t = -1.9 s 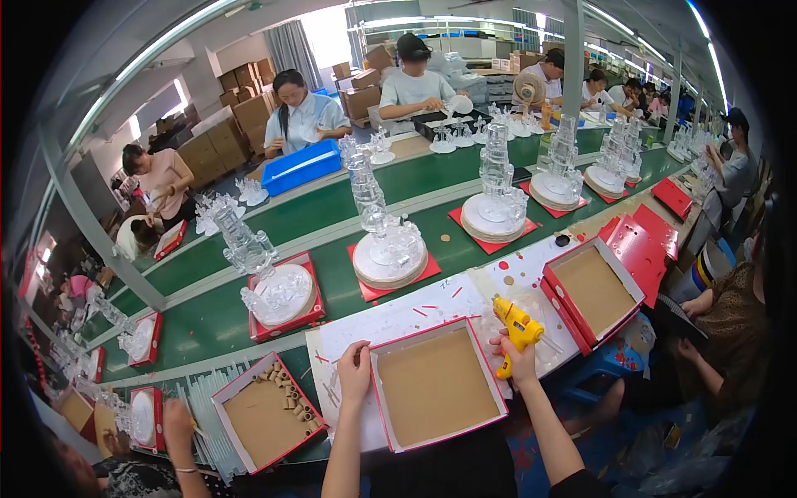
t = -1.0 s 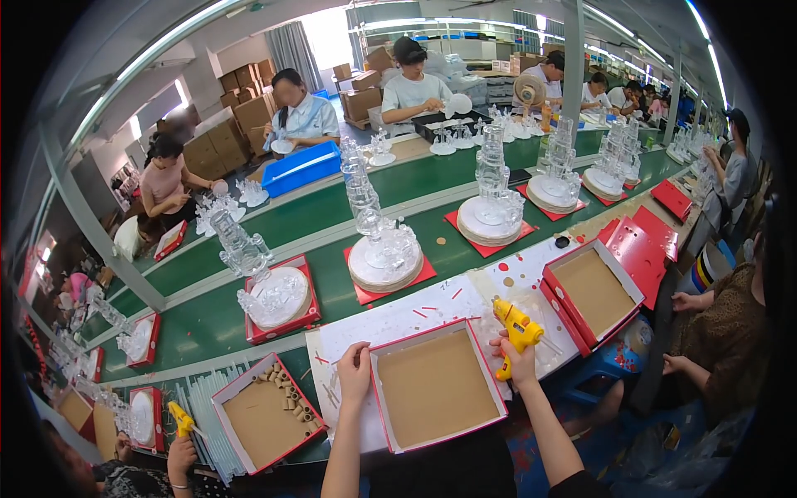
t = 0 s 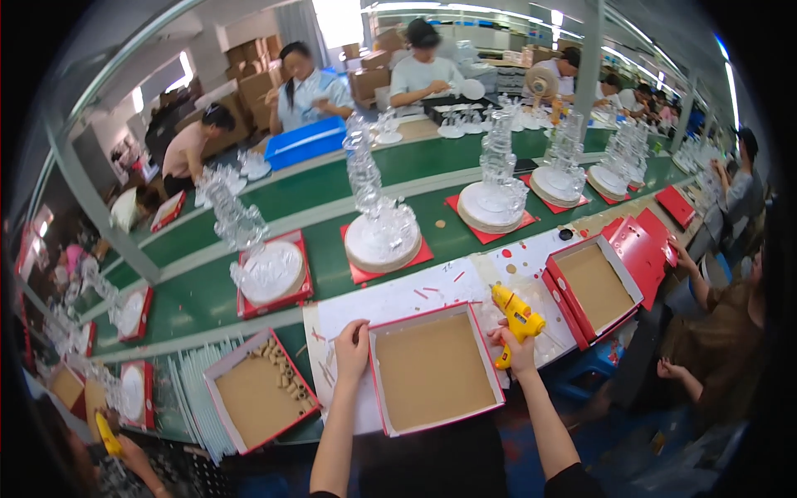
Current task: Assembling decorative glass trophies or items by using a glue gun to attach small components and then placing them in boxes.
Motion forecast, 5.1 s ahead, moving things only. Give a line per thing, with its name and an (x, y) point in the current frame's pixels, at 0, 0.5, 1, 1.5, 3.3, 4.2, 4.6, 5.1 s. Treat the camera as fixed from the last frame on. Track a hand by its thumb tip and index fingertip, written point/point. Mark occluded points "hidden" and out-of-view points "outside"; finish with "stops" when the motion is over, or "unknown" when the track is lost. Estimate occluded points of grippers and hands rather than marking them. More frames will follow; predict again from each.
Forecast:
yellow hot glue gun: (517, 317) (456, 357) (451, 347) (452, 347) (507, 327) (487, 364) (487, 366) (467, 408)
left hand: (365, 327)/(367, 324) (372, 321)/(375, 318) (379, 320)/(381, 316) (379, 320)/(381, 316) (376, 322)/(378, 317) stops
right hand: (503, 331)/(504, 323) (450, 384)/(445, 366) (446, 371)/(444, 363) (447, 369)/(447, 364) (504, 347)/(505, 342) (485, 387)/(487, 383) (486, 389)/(488, 386) (468, 431)/(463, 423)

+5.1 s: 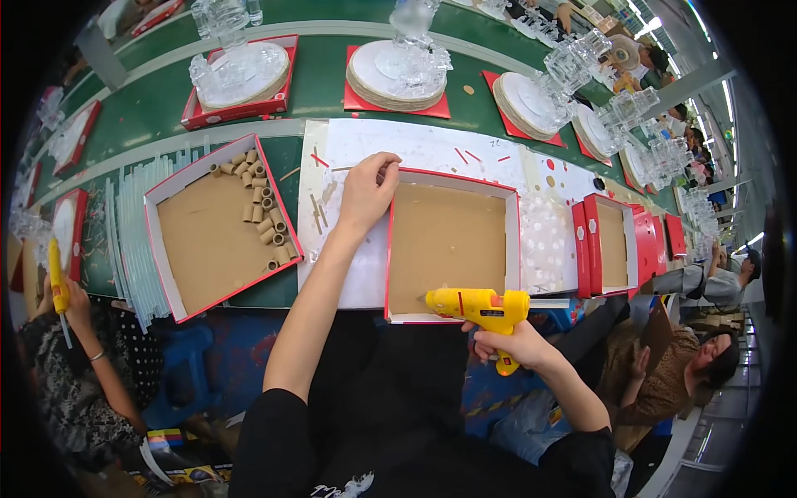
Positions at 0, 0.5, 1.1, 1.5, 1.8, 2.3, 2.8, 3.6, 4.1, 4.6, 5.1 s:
yellow hot glue gun: (486, 310) (484, 309) (533, 316) (543, 321) (542, 323) (548, 306) (552, 225) (560, 222) stops
clear nutcracker figure on round base: (543, 92) (543, 92) (543, 92) (543, 92) (543, 92) (543, 92) (543, 92) (556, 73) (581, 205) (533, 214) (494, 222)
left hand: (395, 164)/(398, 160) (394, 163)/(396, 159) (394, 163)/(397, 159) (393, 164)/(396, 160) (393, 165)/(396, 160) (391, 165)/(393, 160) (374, 154)/(378, 151) (553, 49)/(528, 19) (492, 45)/(493, 70) (478, 171)/(466, 139) (411, 186)/(413, 168)
right hand: (477, 336)/(469, 325) (473, 337)/(472, 332) (525, 344)/(520, 326) (533, 345)/(531, 330) (531, 348)/(529, 333) (532, 331)/(533, 308) (552, 238)/(547, 246) (545, 252)/(543, 260) (552, 247)/(550, 255) stops

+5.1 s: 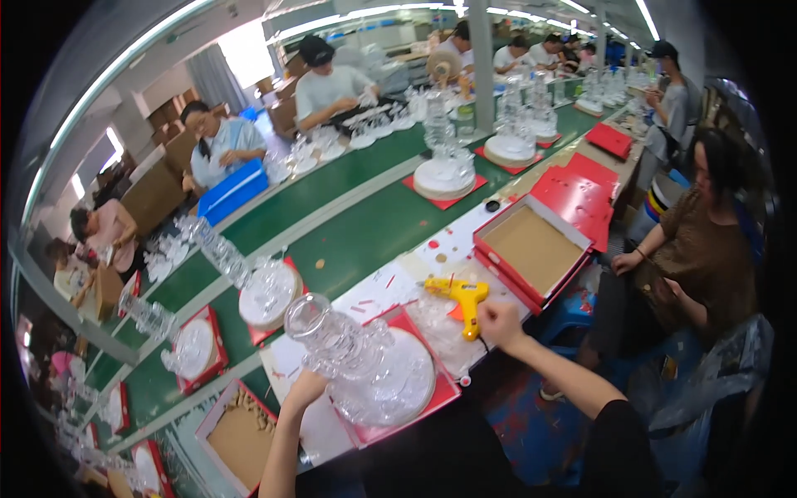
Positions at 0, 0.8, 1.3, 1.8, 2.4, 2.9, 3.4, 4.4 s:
clear nutcracker figure on round base: (367, 364) (367, 364) (367, 364) (367, 364) (367, 364) (392, 374) (393, 423) (355, 370)
red cardboard box tray: (392, 383) (399, 380) (399, 376) (397, 369) (392, 376) (380, 381) (374, 446) (340, 414)
left hand: (334, 363)/(333, 348) (360, 373)/(364, 354) (322, 431)/(318, 418) (380, 452)/(364, 421) (389, 450)/(378, 430) (381, 440)/(367, 425) (354, 440)/(378, 420) (344, 484)/(369, 459)
right hand: (473, 312)/(477, 317) (375, 349)/(374, 336) (374, 346)/(378, 332) (442, 403)/(439, 391) (434, 345)/(431, 325) (386, 355)/(367, 308) (364, 277)/(336, 252) (369, 279)/(359, 228)

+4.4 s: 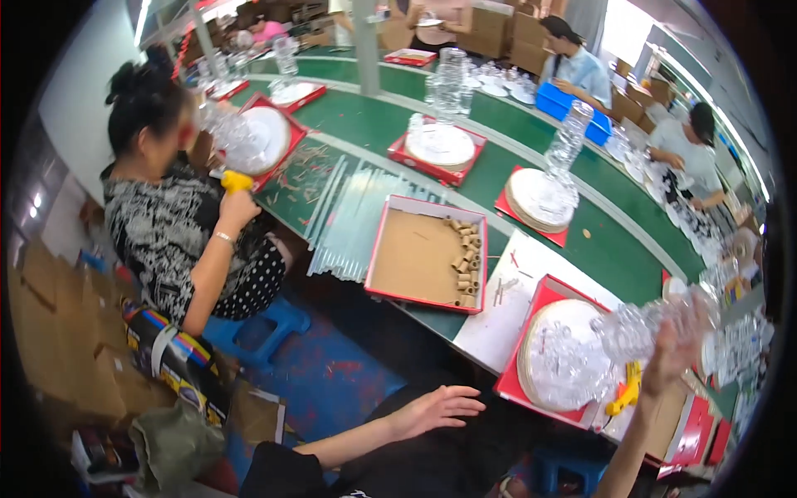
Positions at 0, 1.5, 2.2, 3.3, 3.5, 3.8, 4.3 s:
yellow hot glue gun: (628, 387) (629, 405) (600, 435) stops
clear nutcracker figure on round base: (595, 346) (594, 311) stops
red cardboard box tray: (563, 357) (556, 338) stops
small brown cardboard tube: hidden (521, 368) (533, 388) (534, 394) (534, 394) (534, 397) (538, 400)
left hand: (450, 385)/(479, 390) (519, 373)/(529, 357) (533, 395)/(536, 376) (534, 403)/(539, 381) (533, 405)/(539, 382) (532, 408)/(540, 384) (536, 412)/(540, 389)
right hand: (670, 322)/(694, 296) (602, 448)/(605, 410) (576, 477)/(581, 431) (572, 482)/(583, 434) stops

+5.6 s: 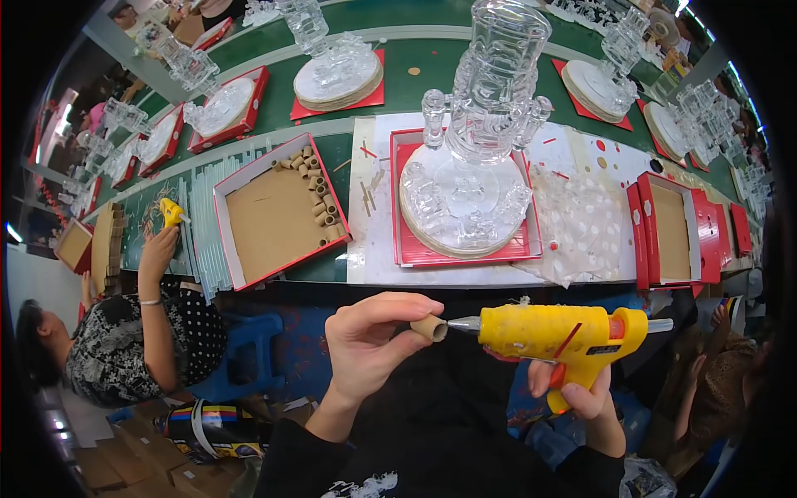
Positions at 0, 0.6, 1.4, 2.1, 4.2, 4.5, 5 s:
yellow hot glue gun: (564, 339) (560, 345) (598, 221) stops
small brown cardboard tube: (430, 329) (429, 328) (447, 305) (573, 304) (533, 263) stops
small white and red cap: hidden hidden (552, 246) (552, 246) (529, 259) stops
left hand: (434, 339)/(422, 310) (432, 340)/(421, 312) (457, 319)/(452, 294) (535, 283)/(542, 261) (520, 270)/(523, 251) (519, 270)/(521, 250) unknown
right hand: (562, 397)/(551, 332) (560, 401)/(548, 336) (610, 240)/(609, 249) (580, 307)/(575, 299) (538, 271)/(538, 251) (537, 271)/(536, 252) (532, 272)/(532, 255)

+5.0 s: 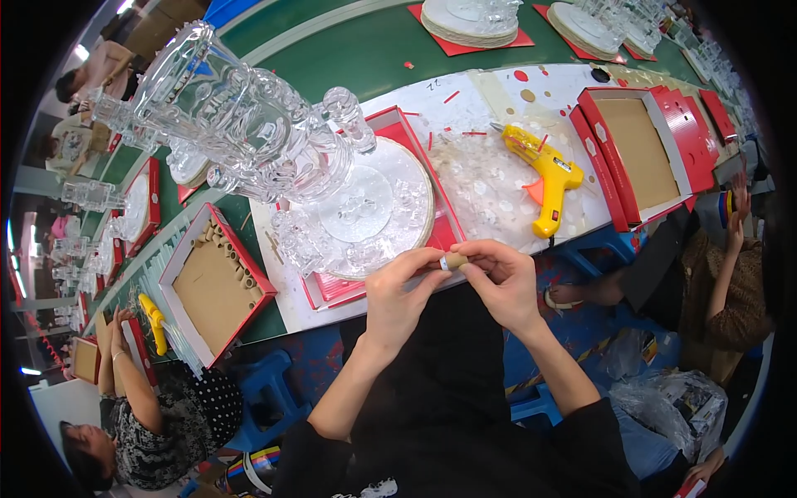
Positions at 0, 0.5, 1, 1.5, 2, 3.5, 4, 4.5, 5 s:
yellow hot glue gun: (547, 169) (547, 169) (558, 172) (555, 270) (536, 306) (534, 293) stops
small brown cardboard tube: (456, 261) (455, 258) (441, 262) (441, 250) (441, 254) hidden (443, 254) stops
small white and red cap: (445, 261) (443, 262) (426, 266) (424, 254) (423, 255) hidden (426, 256) stops
right hand: (465, 267)/(458, 247) (532, 225)/(533, 210) (575, 198)/(565, 201) (538, 320)/(522, 279) (532, 348)/(524, 337) (535, 335)/(531, 331) (534, 335)/(531, 333) stops

